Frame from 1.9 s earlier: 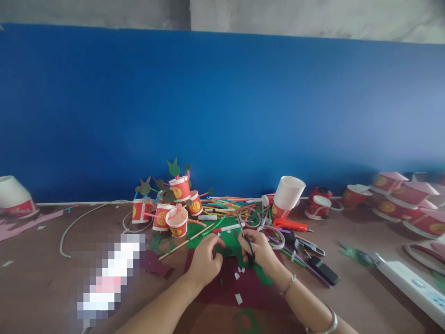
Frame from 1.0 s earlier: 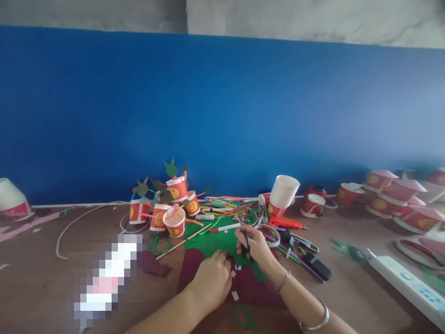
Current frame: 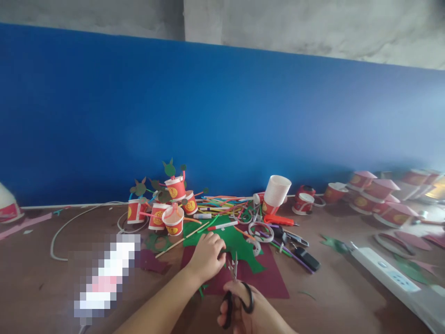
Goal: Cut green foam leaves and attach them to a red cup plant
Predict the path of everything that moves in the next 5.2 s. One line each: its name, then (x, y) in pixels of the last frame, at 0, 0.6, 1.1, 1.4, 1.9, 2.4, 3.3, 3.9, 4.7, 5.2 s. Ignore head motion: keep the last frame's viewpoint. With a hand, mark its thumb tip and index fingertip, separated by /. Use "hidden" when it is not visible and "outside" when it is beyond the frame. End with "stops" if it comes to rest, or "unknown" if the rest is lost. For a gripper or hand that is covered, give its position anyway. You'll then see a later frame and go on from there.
black-handled scissors: (235, 286) (235, 265) (237, 260) (238, 259) (240, 262) (241, 264) (242, 264) (241, 264) (241, 263) (237, 249)
large green foam sheet: (228, 241) (228, 238) (228, 239) (229, 239) (229, 240) (230, 240) (231, 240) (230, 240) (230, 241) (227, 231)
left hand: (222, 253)/(225, 251) (221, 250)/(223, 250) (231, 257)/(224, 259) (228, 256)/(225, 261) (229, 256)/(225, 261) (229, 254)/(226, 261) (228, 252)/(224, 261) (228, 254)/(224, 262) (227, 253)/(224, 261) (221, 250)/(223, 252)
right hand: (226, 280)/(225, 290) (227, 255)/(228, 264) (227, 252)/(227, 259) (229, 251)/(229, 259) (233, 252)/(232, 260) (237, 254)/(233, 261) (239, 253)/(233, 260) (238, 254)/(233, 260) (238, 252)/(235, 260) (231, 243)/(230, 252)

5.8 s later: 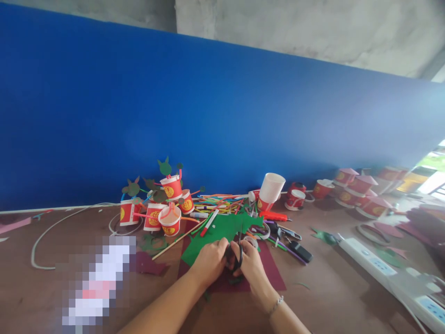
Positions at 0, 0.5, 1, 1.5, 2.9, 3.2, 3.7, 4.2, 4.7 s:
black-handled scissors: (238, 247) (240, 246) (247, 248) (251, 256) (255, 267) (257, 272) (279, 251) (260, 263) (248, 263)
left hand: (221, 255)/(227, 253) (222, 257)/(228, 253) (215, 252)/(222, 247) (210, 248)/(211, 247) (229, 241)/(224, 256) (229, 242)/(225, 255) (229, 244)/(230, 264) (229, 243)/(227, 262) (226, 244)/(225, 256)
right hand: (229, 244)/(233, 252) (231, 240)/(232, 251) (236, 244)/(241, 252) (243, 250)/(250, 264) (249, 256)/(249, 268) (253, 258)/(249, 273) (266, 248)/(261, 240) (254, 250)/(248, 264) (242, 257)/(241, 267)

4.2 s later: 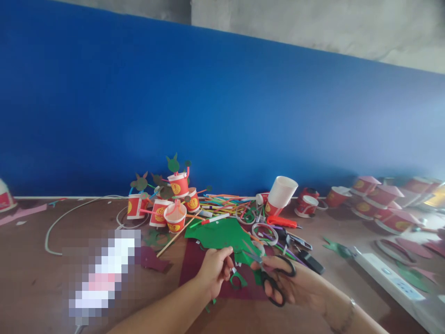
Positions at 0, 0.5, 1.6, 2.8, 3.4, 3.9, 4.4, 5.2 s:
black-handled scissors: (266, 270) (253, 269) (256, 257) (260, 260) (256, 258) (254, 260) (252, 261) (254, 254)
large green foam sheet: (224, 236) (222, 235) (226, 238) (234, 240) (233, 238) (235, 232) (236, 233) (242, 243)
left hand: (234, 246)/(231, 265) (231, 247)/(230, 260) (232, 246)/(230, 265) (234, 245)/(231, 258) (234, 242)/(231, 252) (236, 244)/(232, 258) (235, 244)/(235, 253) (238, 252)/(235, 258)
right hand: (261, 256)/(253, 269) (247, 262)/(246, 272) (252, 259)/(253, 268) (253, 261)/(257, 269) (249, 254)/(246, 257) (251, 273)/(245, 263) (242, 263)/(244, 266) (249, 264)/(249, 266)

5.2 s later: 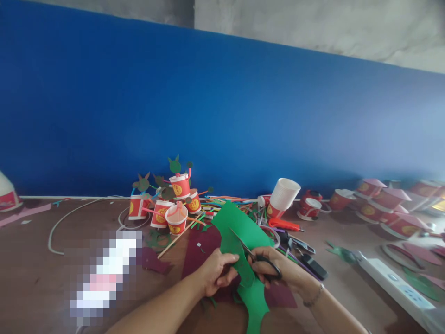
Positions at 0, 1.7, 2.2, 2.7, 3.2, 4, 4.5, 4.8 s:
black-handled scissors: (255, 257) (258, 245) (243, 231) (236, 234) (238, 236) (225, 242) (223, 247) (223, 246)
large green foam sheet: (243, 246) (246, 283) (249, 290) (249, 302) stops
green foam leaf cutout: hidden (229, 269) (216, 234) (207, 233) (210, 231) (192, 221) (200, 229) (201, 229)
left hand: (240, 254)/(236, 261) (230, 262)/(220, 263) (220, 230)/(212, 246) (221, 235)/(217, 246) (204, 225)/(204, 224) (192, 224)/(200, 236) (203, 228)/(206, 226) (204, 229)/(209, 228)
right hand: (251, 268)/(251, 269) (254, 255)/(253, 256) (236, 228)/(232, 229) (226, 236)/(229, 230) (229, 236)/(230, 228) (218, 245)/(218, 245) (214, 251)/(215, 251) (213, 251)/(216, 253)

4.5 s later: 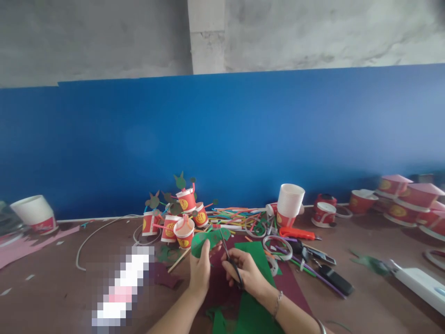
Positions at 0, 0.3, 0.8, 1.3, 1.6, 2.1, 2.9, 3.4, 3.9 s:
black-handled scissors: (230, 259) (230, 258) (229, 268) (237, 254) (229, 257) (223, 267) (242, 255) stops
green foam leaf cutout: (207, 241) (207, 242) (201, 250) (209, 253) (206, 247) (209, 248) (224, 248) stops
left hand: (209, 240)/(213, 238) (210, 241)/(216, 240) (211, 239)/(211, 229) (226, 247)/(228, 242) (218, 243)/(218, 241) (207, 235)/(215, 239) (223, 253)/(222, 256) (226, 264)/(227, 252) (222, 265)/(225, 256)
right hand: (221, 262)/(223, 265) (220, 263)/(224, 267) (218, 268)/(222, 271) (229, 252)/(233, 245) (228, 266)/(226, 255) (235, 285)/(220, 258) (233, 256)/(233, 243) (232, 253)/(233, 243) (230, 252)/(232, 243)

